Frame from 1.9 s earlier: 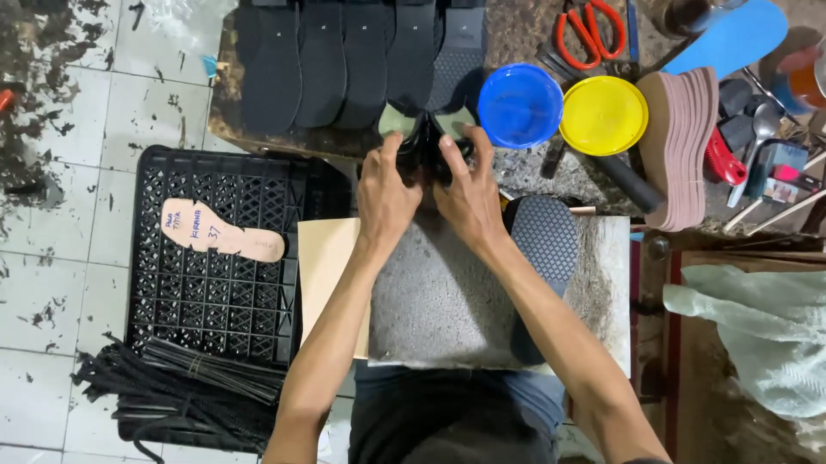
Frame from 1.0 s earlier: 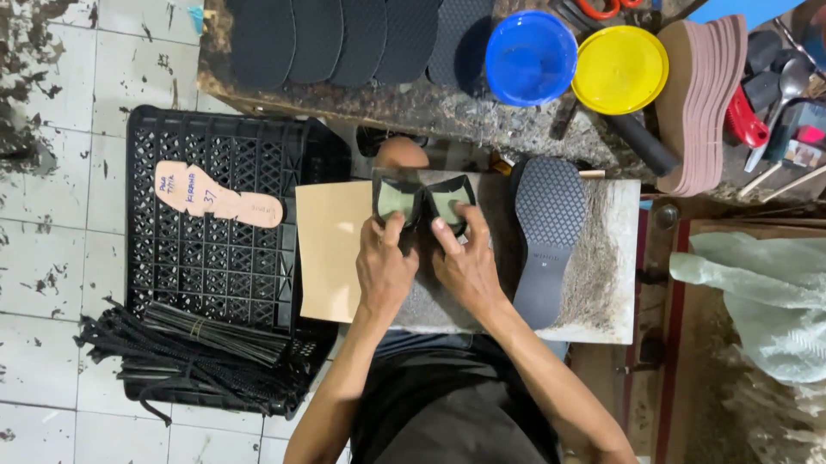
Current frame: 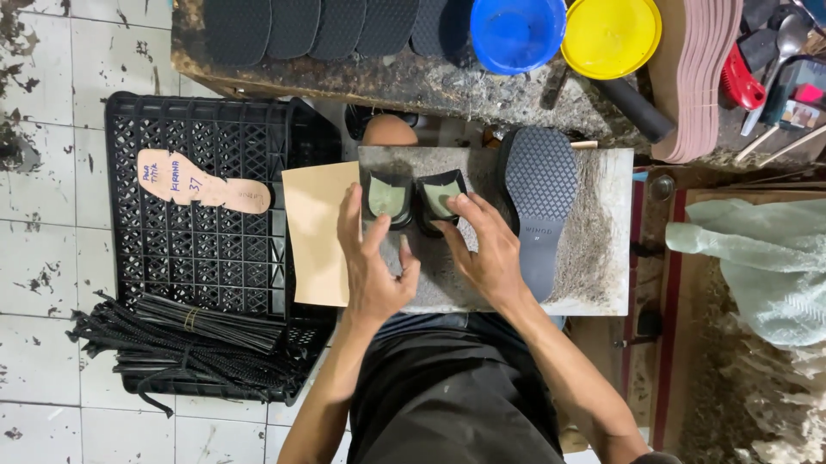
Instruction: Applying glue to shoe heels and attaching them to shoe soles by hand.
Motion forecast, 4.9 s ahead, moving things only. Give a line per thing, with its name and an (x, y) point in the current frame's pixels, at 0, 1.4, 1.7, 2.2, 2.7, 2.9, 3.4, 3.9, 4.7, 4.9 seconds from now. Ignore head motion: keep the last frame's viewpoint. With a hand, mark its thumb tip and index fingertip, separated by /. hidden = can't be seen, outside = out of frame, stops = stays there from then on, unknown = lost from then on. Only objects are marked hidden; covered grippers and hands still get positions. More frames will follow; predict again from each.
black block heel with green inside: (441, 197) (472, 197) (482, 229) (480, 250) (478, 249) (475, 242) (484, 249) (494, 256) (476, 251) (478, 245)
left hand: (401, 244)/(390, 214) (445, 202)/(457, 165) (455, 245)/(454, 199) (447, 248)/(463, 212) (448, 256)/(460, 216) (443, 246)/(461, 208) (451, 239)/(479, 210) (464, 246)/(490, 220) (445, 242)/(469, 214) (445, 232)/(473, 207)
right hand: (439, 220)/(456, 192) (564, 158)/(528, 152) (482, 303)/(488, 217) (497, 335)/(482, 260) (490, 322)/(511, 232) (480, 325)/(499, 235) (499, 343)/(482, 279) (476, 334)/(498, 241) (510, 292)/(515, 226) (477, 329)/(493, 268)

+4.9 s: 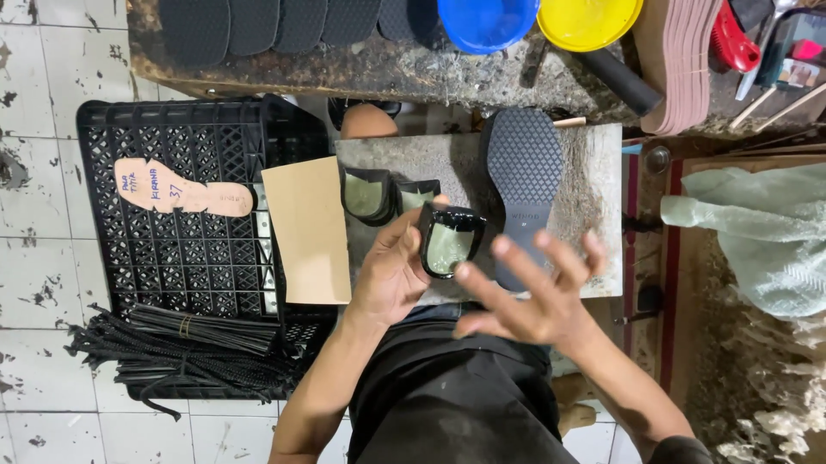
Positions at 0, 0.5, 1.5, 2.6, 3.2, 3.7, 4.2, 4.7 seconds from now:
black block heel with green inside: (450, 242) (503, 288) (563, 249) (481, 257) (478, 253) (478, 262) (479, 261) (477, 240)
black textured rubber sole: (523, 197) (523, 197) (464, 304) (464, 298) (466, 296) (470, 300) (470, 301) (469, 285)
left hand: (415, 232)/(444, 203) (488, 287)/(492, 232) (465, 279)/(456, 277) (445, 252)/(467, 236) (447, 255)/(470, 236) (446, 267)/(472, 249) (443, 263)/(469, 249) (447, 238)/(467, 213)
right hand: (452, 332)/(462, 268) (532, 303)/(495, 213) (609, 281)/(620, 168) (473, 286)/(571, 234) (467, 286)/(560, 229) (475, 298)/(557, 257) (478, 295)/(553, 253) (495, 271)/(538, 187)

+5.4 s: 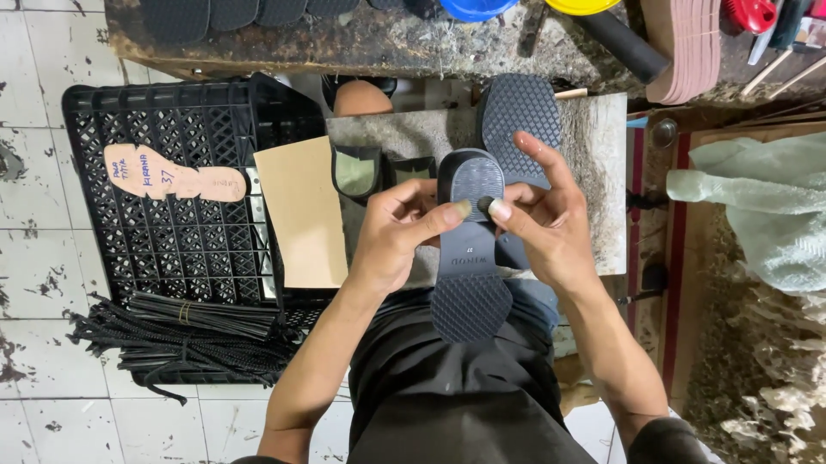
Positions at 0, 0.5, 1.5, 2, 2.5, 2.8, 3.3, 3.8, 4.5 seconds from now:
black block heel with green inside: (474, 184) (473, 185) (478, 209) (476, 205) (479, 196) (479, 182) (499, 100) outside hidden
black textured rubber sole: (470, 247) (472, 248) (471, 254) (467, 254) (467, 248) (466, 241) (483, 180) outside outside
left hand: (465, 208)/(456, 190) (466, 209)/(457, 188) (469, 252)/(459, 211) (470, 247)/(461, 207) (472, 238)/(465, 197) (475, 221)/(470, 186) (491, 152)/(476, 92) outside outside
right hand: (495, 209)/(524, 136) (492, 208)/(522, 136) (496, 248)/(552, 151) (495, 241)/(551, 143) (497, 234)/(558, 140) (498, 218)/(552, 134) (520, 138)/(585, 54) unknown

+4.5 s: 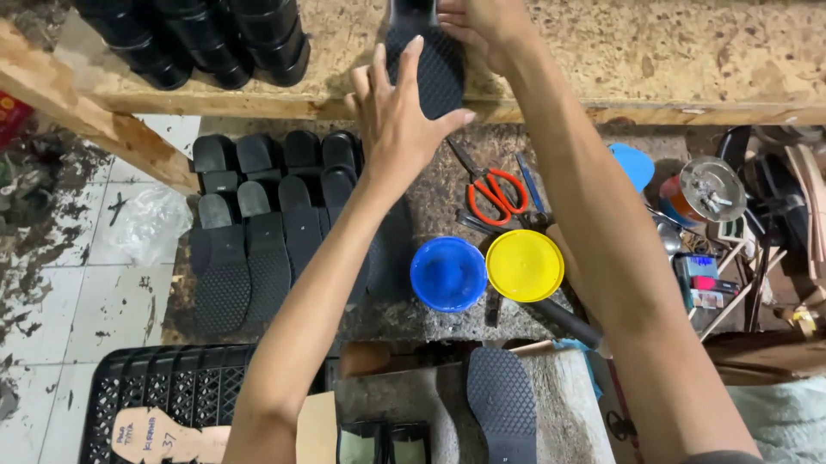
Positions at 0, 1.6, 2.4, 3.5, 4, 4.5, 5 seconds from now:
black block heel with green inside: (410, 447) (410, 447) (416, 463) outside outside outside outside
left hand: (470, 111)/(417, 39) (421, 194)/(421, 168) outside/(430, 452) outside outside outside outside
right hand: outside (473, 209)/(479, 196) (422, 359)/(440, 310) (439, 360)/(451, 328) outside outside outside

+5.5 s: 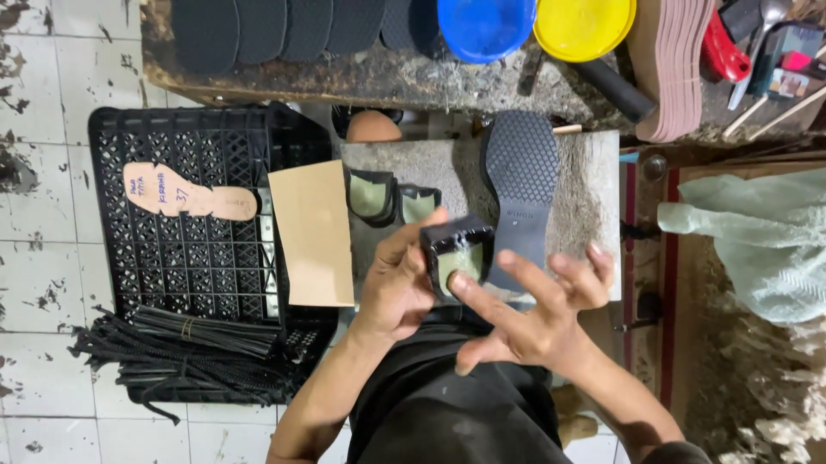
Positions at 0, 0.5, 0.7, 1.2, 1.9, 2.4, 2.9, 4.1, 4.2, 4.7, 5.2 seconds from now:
black block heel with green inside: (458, 258) (459, 261) (456, 260) (465, 270) (464, 263) (496, 296) (534, 248) (521, 254) (512, 266) (505, 258) (497, 246)
black textured rubber sole: (521, 198) (521, 198) (521, 198) (521, 198) (521, 198) (521, 198) (521, 201) (466, 294) (468, 295) (470, 303) (473, 301)
left hand: (421, 259)/(443, 221) (423, 247)/(456, 218) (419, 246)/(453, 217) (430, 254)/(462, 227) (425, 244)/(464, 222) (479, 302)/(498, 215) (525, 277)/(488, 270) (453, 245)/(475, 222) (457, 248)/(476, 225) (457, 257)/(485, 249) (453, 255)/(481, 239)
right hand: (458, 363)/(464, 267) (486, 374)/(457, 282) (465, 377)/(462, 280) (464, 353)/(472, 252) (478, 359)/(476, 278) (526, 291)/(495, 214) (568, 253)/(553, 163) (517, 307)/(615, 205) (498, 310)/(616, 226) (486, 300)/(603, 240) (483, 293)/(595, 236)

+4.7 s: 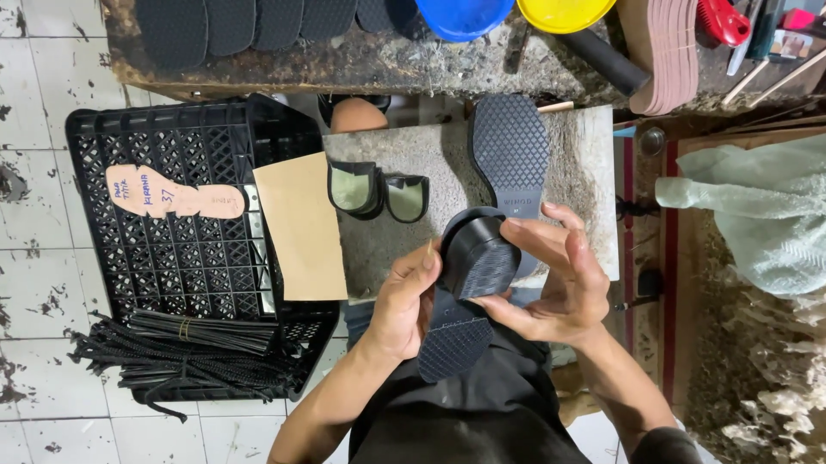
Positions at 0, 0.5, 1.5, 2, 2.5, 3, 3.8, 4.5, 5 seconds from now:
black block heel with green inside: (480, 258) (471, 248) (468, 241) (476, 242) (471, 208) (474, 205) (483, 243) (479, 158) (485, 147)
black textured rubber sole: (458, 298) (461, 294) (462, 288) (466, 283) (468, 266) (465, 261) (471, 290) (470, 240) (475, 227)
left hand: (440, 253)/(469, 242) (436, 251)/(464, 232) (433, 247)/(456, 230) (479, 283)/(463, 230) (465, 229)/(454, 205) (466, 227)/(456, 203) (479, 284)/(466, 239) (473, 177)/(470, 171) (479, 165)/(474, 157)
right hand: (472, 296)/(585, 232) (467, 289)/(578, 228) (498, 281)/(546, 182) (496, 275)/(540, 179) (512, 222)/(526, 154) (493, 229)/(515, 154) (499, 281)/(557, 175) (500, 179)/(525, 115) (504, 169)/(533, 104)

